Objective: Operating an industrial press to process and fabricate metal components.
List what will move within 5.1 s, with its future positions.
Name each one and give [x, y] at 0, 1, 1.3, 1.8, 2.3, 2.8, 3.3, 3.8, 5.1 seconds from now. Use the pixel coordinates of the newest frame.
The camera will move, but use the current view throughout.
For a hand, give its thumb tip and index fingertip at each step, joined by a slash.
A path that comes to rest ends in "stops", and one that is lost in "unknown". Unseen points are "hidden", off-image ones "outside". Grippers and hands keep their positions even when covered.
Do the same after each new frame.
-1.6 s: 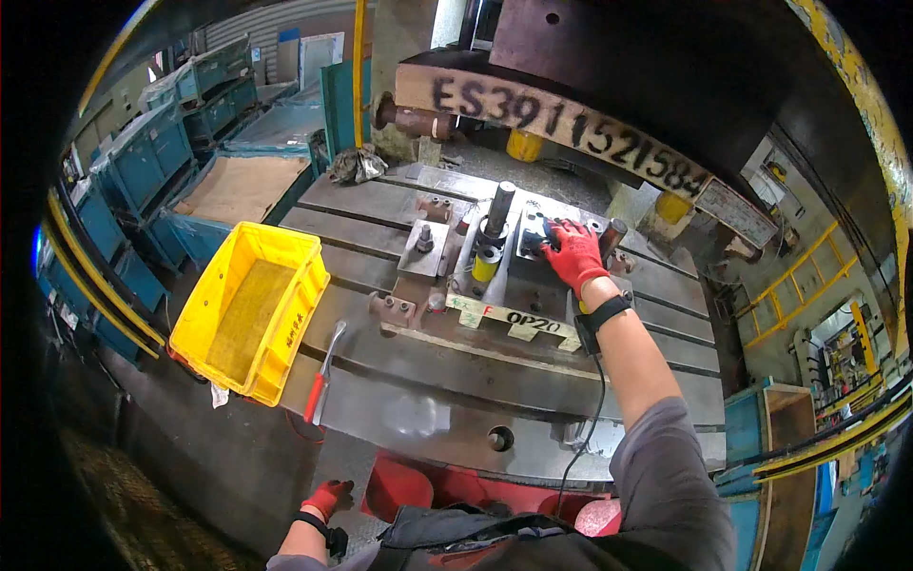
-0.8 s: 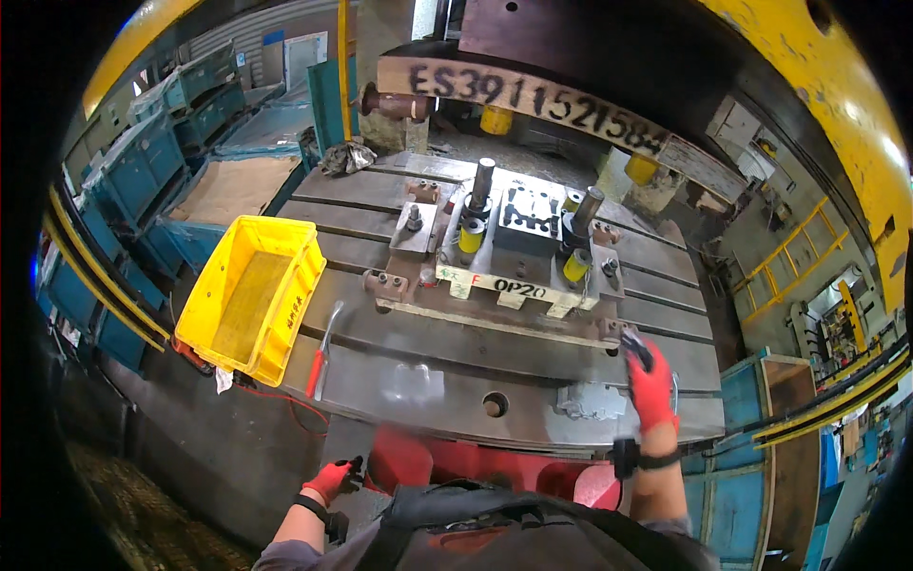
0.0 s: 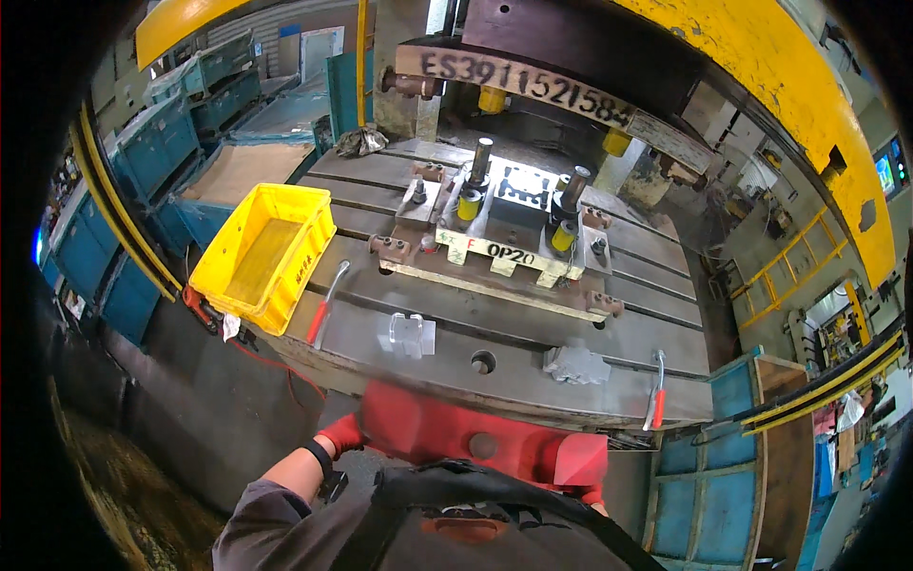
flat metal plate: [524, 183] [524, 183] [524, 183] [523, 180] [530, 182] [520, 174] [425, 295] [408, 334] [404, 335]
flat metal plate: [576, 365] [576, 365] [576, 365] [570, 361] [572, 362] [569, 363] [575, 367] [580, 365] [522, 188]
left hand: [377, 433]/[381, 428] [361, 430]/[361, 429] [356, 345]/[365, 341] [526, 186]/[505, 168] [526, 157]/[521, 164] [506, 171]/[502, 168] [401, 281]/[404, 278] [402, 346]/[401, 297] [332, 443]/[334, 450]
right hand: [583, 466]/[572, 468] [594, 468]/[589, 475] [644, 405]/[646, 399] [582, 371]/[602, 359] [582, 373]/[604, 362] [584, 371]/[603, 360] [597, 375]/[612, 372] [610, 372]/[612, 372] [540, 179]/[559, 181]

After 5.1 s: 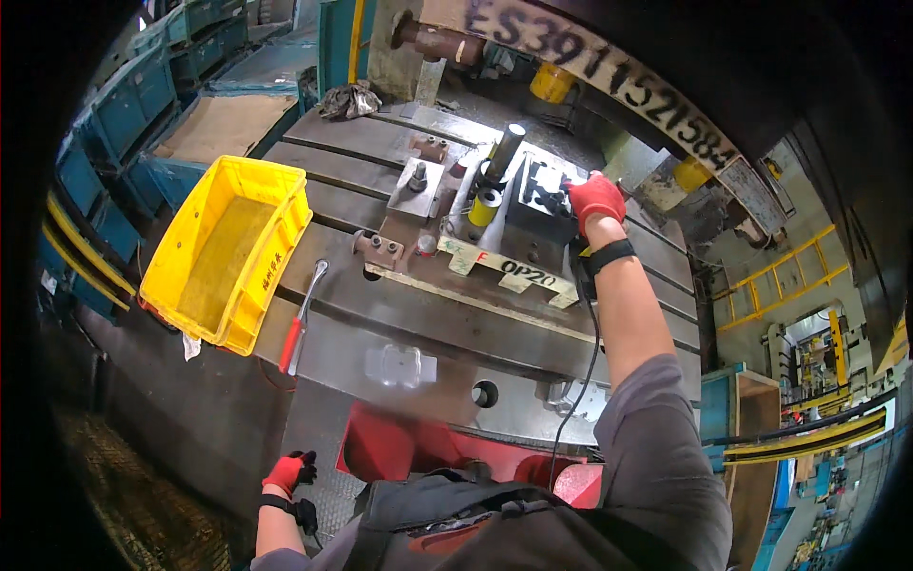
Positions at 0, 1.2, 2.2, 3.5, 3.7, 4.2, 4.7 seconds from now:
left hand: [311, 455]/[313, 460] [321, 436]/[322, 442] [332, 432]/[336, 438] [358, 452]/[360, 436] [355, 442]/[358, 431] [323, 428]/[320, 424] [531, 239]/[523, 231]
right hand: [571, 180]/[590, 184] [559, 177]/[568, 165] [664, 371]/[668, 361] [563, 472]/[552, 470] [561, 471]/[551, 469] [614, 474]/[621, 476] [578, 403]/[604, 388]

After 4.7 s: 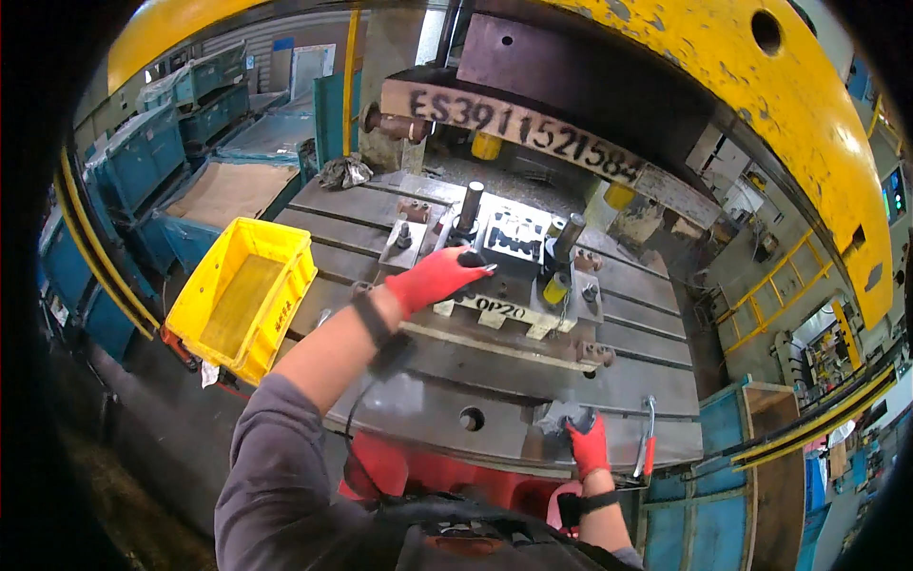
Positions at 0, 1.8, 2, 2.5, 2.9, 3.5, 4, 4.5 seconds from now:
flat metal plate: [516, 233] [394, 383] [392, 390] stops
flat metal plate: [561, 418] [568, 418] [567, 413] [571, 415] [571, 417] [580, 415] [587, 381] [541, 232]
left hand: [485, 273]/[481, 268] [364, 376]/[367, 370] [370, 387]/[354, 352] [384, 411]/[388, 365] [381, 412]/[386, 364] [382, 410]/[384, 365] [369, 402]/[361, 356] [264, 454]/[263, 450]
right hand: [567, 425]/[592, 409] [582, 423]/[590, 418] [588, 415]/[590, 414] [593, 415]/[600, 408] [599, 424]/[606, 415] [610, 420]/[617, 411] [614, 384]/[618, 373] [556, 224]/[559, 222]

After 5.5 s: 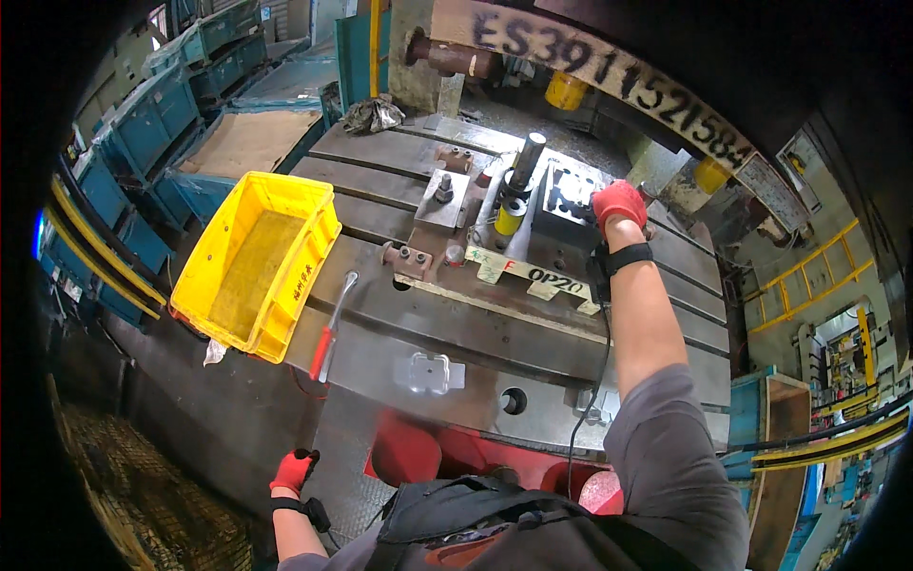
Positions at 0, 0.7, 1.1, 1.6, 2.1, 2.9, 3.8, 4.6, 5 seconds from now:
flat metal plate: [575, 194] [576, 191] [576, 191] [576, 191] [576, 191] [576, 191] [580, 189] [419, 367] [430, 361]
left hand: [315, 455]/[309, 457] [360, 441]/[368, 450] [381, 459]/[379, 453] [388, 461]/[378, 446] [381, 455]/[378, 449] [391, 384]/[398, 377] [575, 166]/[566, 168] [395, 355]/[397, 347] [393, 359]/[376, 345]
right hand: [597, 193]/[613, 194] [685, 380]/[698, 370] [607, 486]/[599, 487] [598, 474]/[588, 476] [593, 469]/[583, 472] [669, 449]/[673, 447] [601, 410]/[627, 391] [541, 403]/[567, 362] [461, 357]/[461, 352]

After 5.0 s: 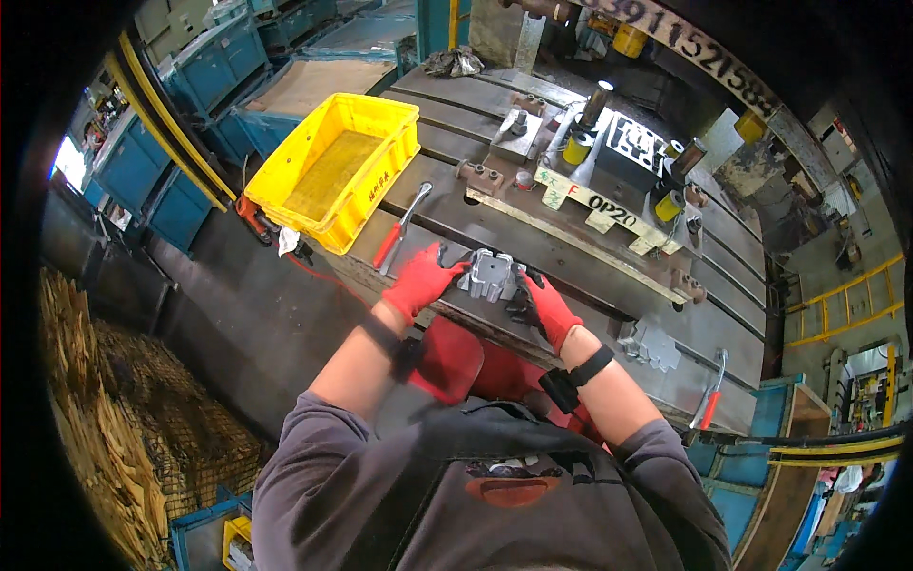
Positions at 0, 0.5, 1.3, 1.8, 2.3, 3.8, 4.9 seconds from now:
flat metal plate: [491, 271] [490, 273] [486, 279] [504, 225] [510, 220] stops
stack of stamped metal plates: [491, 277] [490, 277] [486, 281] [504, 230] [510, 223] stops
left hand: [457, 263]/[442, 250] [468, 265]/[471, 274] [456, 268]/[453, 269] [491, 220]/[471, 214] [446, 224]/[454, 234] [401, 336]/[402, 336] [396, 346]/[394, 342]
right hand: [520, 272]/[520, 273] [515, 272]/[508, 269] [511, 282]/[501, 275] [529, 226]/[530, 231] [644, 299]/[644, 289] [698, 361]/[692, 363] [671, 361]/[672, 355]

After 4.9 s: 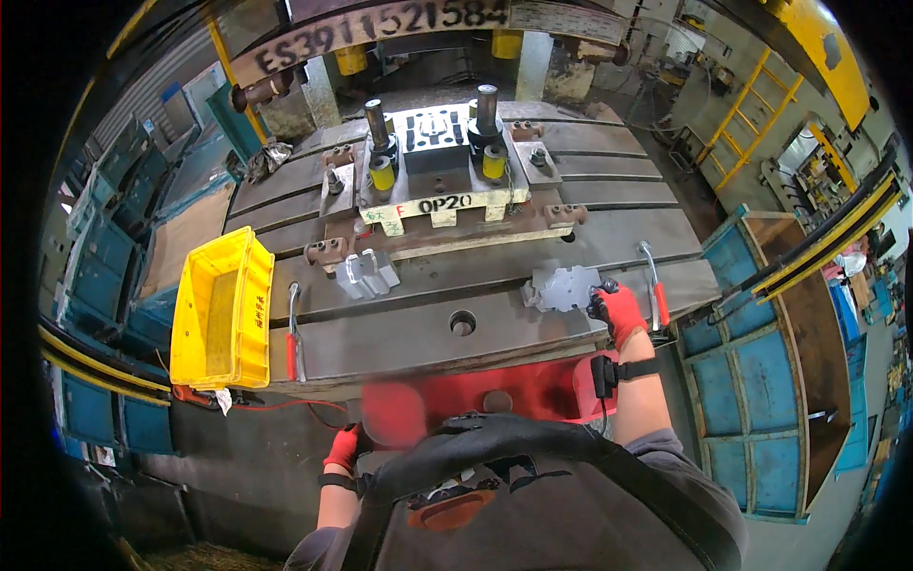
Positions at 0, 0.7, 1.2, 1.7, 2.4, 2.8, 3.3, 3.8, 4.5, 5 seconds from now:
flat metal plate: [569, 287] [509, 208] [436, 130] stops
left hand: [365, 427]/[363, 424] [365, 428]/[366, 424] [373, 437]/[378, 441] [371, 428]/[377, 431] [385, 432]/[385, 430] [389, 433]/[384, 426] [386, 429]/[383, 410] [390, 428]/[390, 410] [403, 209]/[403, 204] [432, 127]/[411, 134]
right hand: [594, 287]/[593, 281] [545, 203]/[545, 191] [455, 118]/[471, 112] [448, 130]/[456, 108] [657, 365]/[653, 367] [604, 383]/[595, 383] [594, 383]/[594, 382] [593, 387]/[599, 384] [577, 292]/[595, 284] [568, 302]/[586, 289]

